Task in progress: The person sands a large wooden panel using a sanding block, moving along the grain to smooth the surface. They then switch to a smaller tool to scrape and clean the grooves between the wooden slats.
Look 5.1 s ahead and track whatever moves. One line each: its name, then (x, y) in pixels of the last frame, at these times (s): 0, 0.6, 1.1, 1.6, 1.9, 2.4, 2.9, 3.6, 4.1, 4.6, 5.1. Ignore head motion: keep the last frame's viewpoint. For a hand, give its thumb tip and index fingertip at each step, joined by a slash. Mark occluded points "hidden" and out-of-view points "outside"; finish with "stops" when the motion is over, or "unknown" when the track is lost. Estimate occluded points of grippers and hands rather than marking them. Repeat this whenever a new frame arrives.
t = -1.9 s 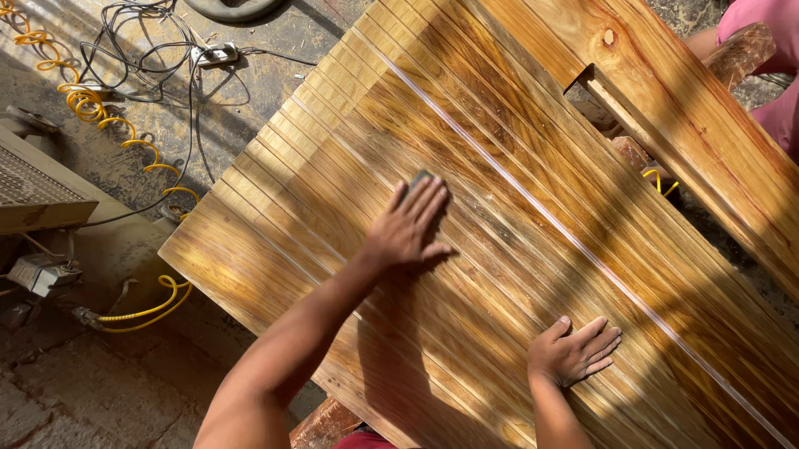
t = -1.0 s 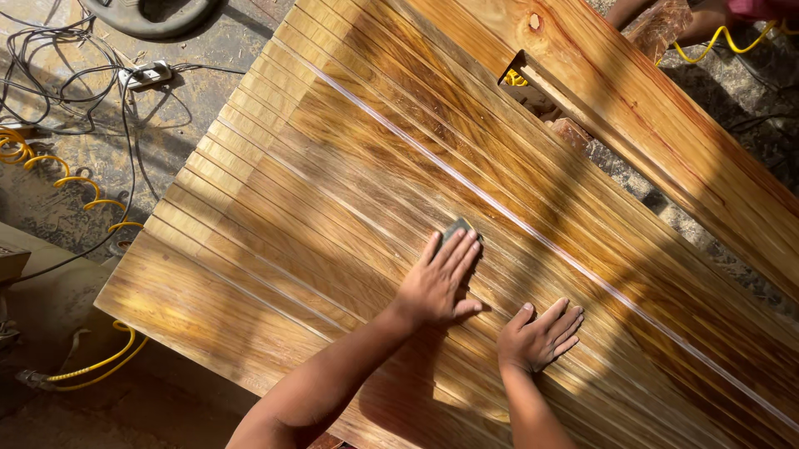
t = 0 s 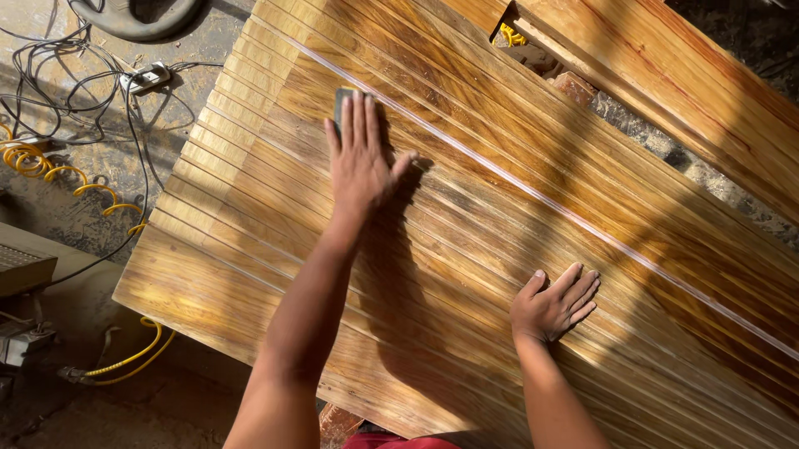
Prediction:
flat grey-green sanding block: (346, 117) (447, 256) (268, 91) (390, 142) (249, 41) (269, 32) (242, 39) (454, 175) (545, 202) (610, 251) (638, 304)
left hand: (418, 158)/(374, 109) (281, 203)/(223, 183) (239, 187)/(194, 165) (238, 179)/(195, 153) (237, 177)/(194, 150) (243, 171)/(202, 145) (247, 171)/(207, 143) (233, 173)/(189, 151) (222, 174)/(177, 155) (238, 149)/(191, 125) (314, 160)/(271, 123)
right hand: (542, 274)/(583, 266) (492, 274)/(533, 260) (230, 135)/(274, 80) (318, 152)/(390, 125) (190, 75)/(253, 23) (208, 81)/(270, 37) (181, 83)/(239, 31) (380, 179)/(445, 149) (469, 197)/(539, 184) (539, 228)/(606, 237) (575, 268)/(643, 282)

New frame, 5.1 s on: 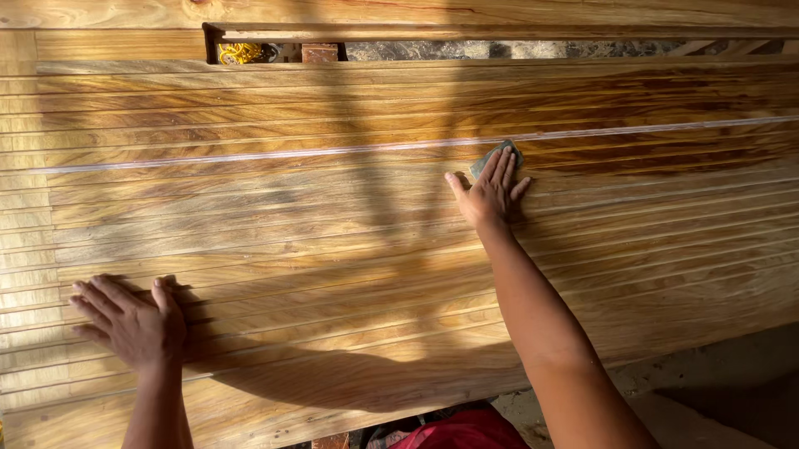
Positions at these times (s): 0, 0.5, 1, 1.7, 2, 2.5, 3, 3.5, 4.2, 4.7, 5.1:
flat grey-green sanding block: (496, 165) (540, 205) (322, 242) (242, 274) (430, 242) (506, 191) (521, 168) (553, 184) (461, 207) (436, 195) (442, 166)
left hand: (156, 279)/(93, 281) (396, 221)/(351, 194) (210, 262)/(165, 250) (117, 339)/(75, 326) (161, 302)/(107, 299) (317, 232)/(264, 218) (339, 217)/(298, 192) (345, 208)/(311, 178) (349, 202)/(317, 172) (353, 200)/(323, 170) (448, 193)/(440, 157)
right hand: (430, 179)/(483, 147) (494, 225)/(530, 184) (315, 302)/(327, 236) (239, 342)/(239, 272) (376, 254)/(423, 223) (451, 182)/(498, 170) (463, 178)/(508, 157) (492, 194)/(537, 168) (446, 237)/(468, 194) (402, 225)/(432, 185) (592, 242)/(627, 239)

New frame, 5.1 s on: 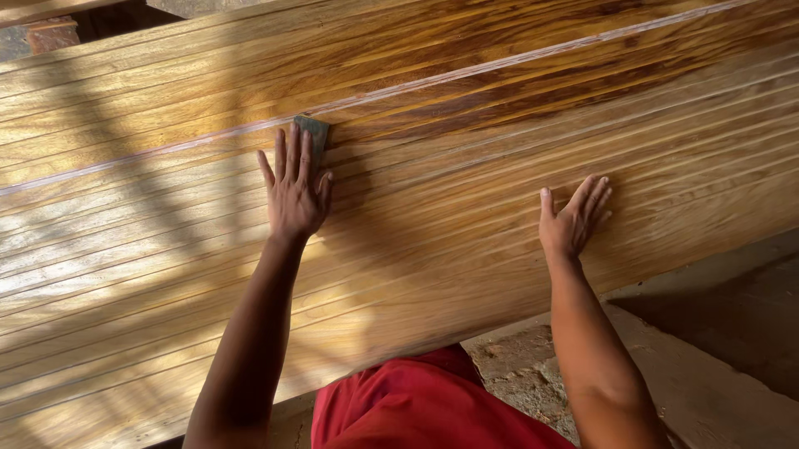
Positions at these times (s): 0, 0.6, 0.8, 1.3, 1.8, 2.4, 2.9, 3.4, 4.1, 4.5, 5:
flat grey-green sanding block: (307, 143) hidden hidden hidden (476, 101) (396, 117) (378, 123) (359, 128) (470, 70) (405, 112) (477, 108)
left hand: (326, 174)/(301, 133) (559, 156)/(532, 101) (424, 123)/(369, 91) (565, 98)/(519, 52) (369, 150)/(313, 140) (348, 146)/(293, 139) (341, 157)/(293, 147) (322, 178)/(279, 163) (281, 199)/(230, 190) stops
right hand: (541, 184)/(593, 170) (567, 207)/(618, 192) (575, 208)/(628, 195) (560, 203)/(617, 189) (421, 136)/(461, 89) (383, 171)/(398, 105) (379, 171)/(390, 107) (350, 165)/(362, 112) (398, 106)/(440, 59) (376, 161)/(395, 104) (421, 163)/(452, 108)

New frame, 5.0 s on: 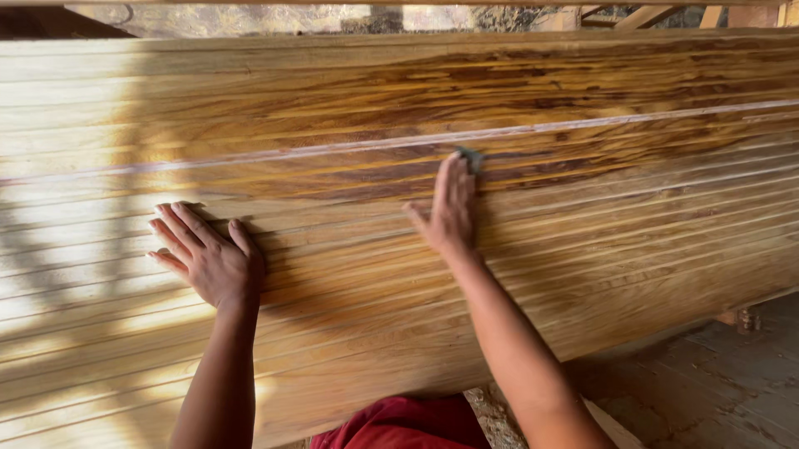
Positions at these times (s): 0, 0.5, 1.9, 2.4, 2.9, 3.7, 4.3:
flat grey-green sanding block: (464, 171) (528, 184) (603, 151) (624, 115) (684, 116) (575, 164) (678, 132)
left hand: (240, 221)/(175, 205) (239, 219)/(174, 200) (517, 155)/(496, 111) (513, 151)/(498, 110) (513, 147)/(496, 105) (522, 148)/(503, 107) (563, 142)/(531, 108)
right hand: (400, 213)/(439, 164) (441, 192)/(490, 165) (572, 175)/(602, 140) (597, 143)/(625, 102) (624, 136)/(668, 97) (550, 205)/(573, 145) (643, 166)/(664, 124)

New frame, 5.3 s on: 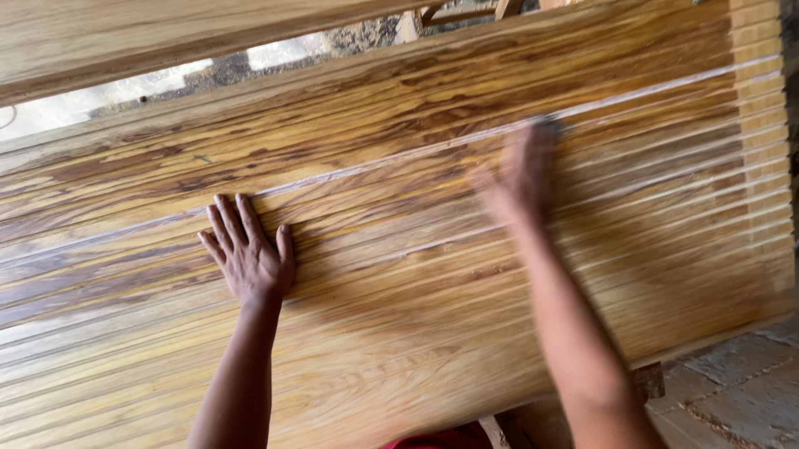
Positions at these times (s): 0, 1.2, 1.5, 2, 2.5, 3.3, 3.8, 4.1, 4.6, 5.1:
flat grey-green sanding block: (541, 140) (505, 179) (742, 103) (797, 80) outside (699, 123) (659, 148) (572, 189) outside outside
left hand: (284, 227)/(235, 198) (451, 192)/(411, 150) (491, 181)/(458, 137) (494, 183)/(462, 140) (497, 180)/(466, 135) (495, 176)/(465, 130) (503, 168)/(472, 123) (511, 172)/(482, 124) (525, 260)/(493, 215) (614, 333)/(590, 294)
right hand: (474, 155)/(518, 115) (478, 232)/(502, 169) (631, 132)/(682, 96) (680, 101)/(735, 71) (690, 91)/(759, 63) (621, 154)/(665, 119) (611, 166)/(645, 132) (514, 244)/(569, 193) (589, 385)/(614, 344) outside/(774, 434)

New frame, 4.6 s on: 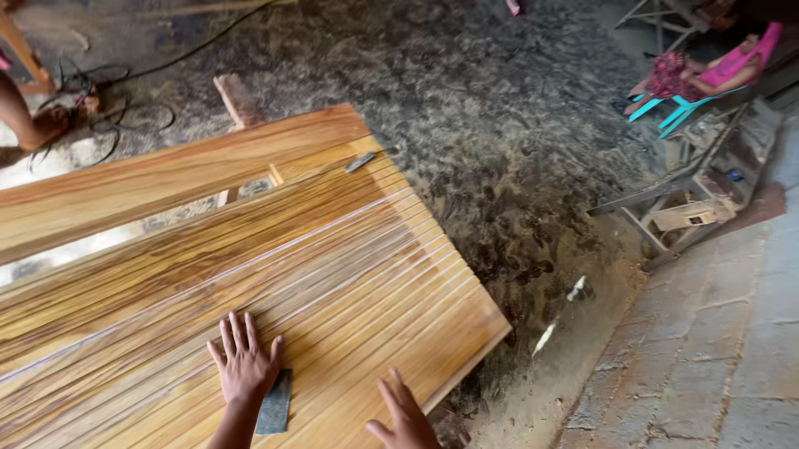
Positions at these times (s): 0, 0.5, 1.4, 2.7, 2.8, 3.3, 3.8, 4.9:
narrow folded sandpaper strip: (360, 162) (360, 162) (360, 162) (345, 250) (362, 262) (429, 384) (439, 388) (415, 397)
left hand: (278, 332)/(242, 307) (384, 369)/(350, 344) (459, 381)/(413, 378) (484, 399)/(463, 434) (497, 384)/(476, 412) (457, 400)/(453, 393) (460, 418)/(460, 418) (461, 435)/outside
right hand: (368, 419)/(382, 377) (523, 436)/(541, 406) (590, 364)/(589, 365) (367, 254)/(357, 242) (379, 269)/(372, 259) (459, 390)/(461, 393) (473, 417)/(462, 421) (450, 429)/(443, 430)

